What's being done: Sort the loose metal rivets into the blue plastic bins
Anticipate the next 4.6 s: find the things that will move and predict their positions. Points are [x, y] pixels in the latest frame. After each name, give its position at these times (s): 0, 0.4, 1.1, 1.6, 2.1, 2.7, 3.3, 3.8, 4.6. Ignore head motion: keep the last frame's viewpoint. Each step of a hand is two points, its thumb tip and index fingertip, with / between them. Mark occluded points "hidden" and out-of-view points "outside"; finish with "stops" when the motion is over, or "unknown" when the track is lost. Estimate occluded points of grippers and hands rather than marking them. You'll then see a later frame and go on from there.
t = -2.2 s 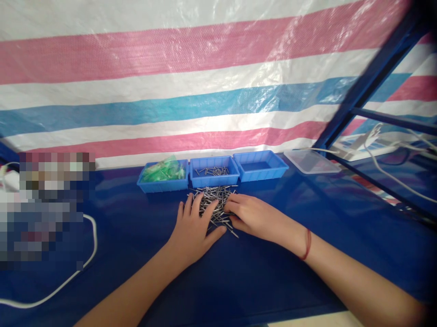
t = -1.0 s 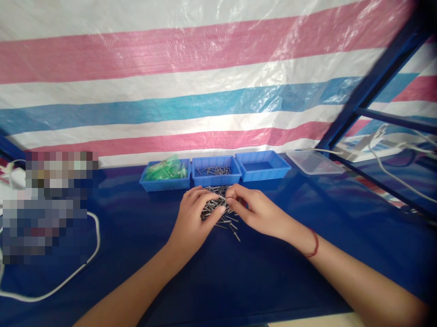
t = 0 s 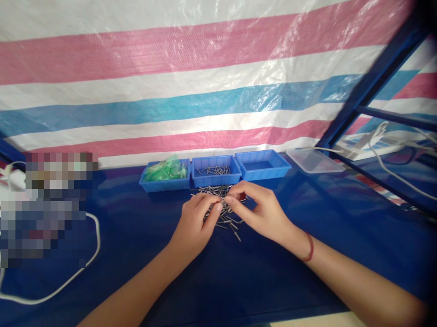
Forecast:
metal rivet: hidden [241, 221] [241, 221] [227, 213] [219, 208] [217, 201] hidden hidden hidden
left hand: [219, 207]/[222, 204] [222, 215]/[227, 206] [225, 219]/[230, 212] [228, 221]/[231, 218] [224, 215]/[226, 215] [216, 206]/[216, 206] [218, 215]/[223, 215] [233, 224]/[229, 223] [221, 206]/[222, 207]
right hand: [229, 198]/[230, 200] [237, 177]/[235, 174] [250, 222]/[249, 225] [235, 216]/[235, 221] [222, 207]/[224, 205] [227, 202]/[224, 205] [237, 180]/[234, 176] [229, 199]/[226, 202] [223, 204]/[225, 214]

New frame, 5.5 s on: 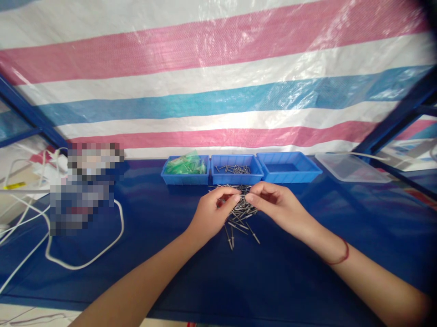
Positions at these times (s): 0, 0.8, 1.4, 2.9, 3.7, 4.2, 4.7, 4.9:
left hand: [237, 197]/[241, 196] [241, 213]/[239, 212] [241, 215]/[235, 213] [240, 221]/[236, 217] [246, 202]/[242, 206] [243, 201]/[242, 202] [239, 197]/[239, 198] [241, 196]/[242, 199]
right hand: [247, 197]/[251, 202] [255, 183]/[252, 176] [248, 200]/[241, 187] [246, 207]/[235, 199] [246, 198]/[240, 196] [245, 198]/[243, 195] [247, 197]/[242, 197] [247, 195]/[244, 194]

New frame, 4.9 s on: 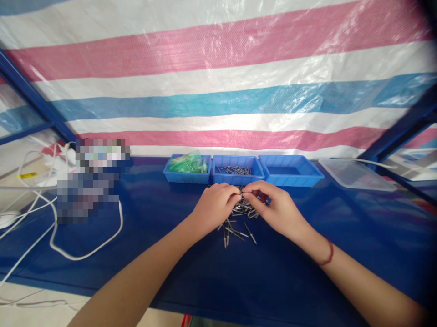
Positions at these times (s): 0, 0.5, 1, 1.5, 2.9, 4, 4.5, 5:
left hand: [241, 196]/[241, 199] [251, 201]/[245, 205] [244, 194]/[239, 197] [238, 195]/[242, 189] [248, 196]/[249, 198] [238, 216]/[233, 218] [234, 211]/[233, 214] [243, 184]/[245, 192]
right hand: [246, 195]/[243, 194] [248, 195]/[247, 196] [251, 193]/[248, 194] [252, 176]/[252, 169] [251, 191]/[250, 194] [241, 182]/[242, 178] [242, 205]/[237, 197] [244, 193]/[236, 195]

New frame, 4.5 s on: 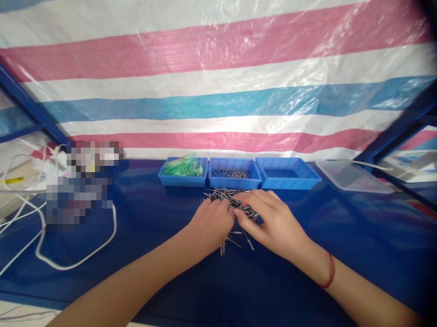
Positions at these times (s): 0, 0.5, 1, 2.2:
left hand: [231, 217]/[230, 219] [240, 189]/[242, 197] [237, 193]/[239, 195] [231, 213]/[235, 215]
right hand: [239, 211]/[234, 203] [241, 198]/[233, 201] [237, 200]/[234, 210] [252, 214]/[248, 219]

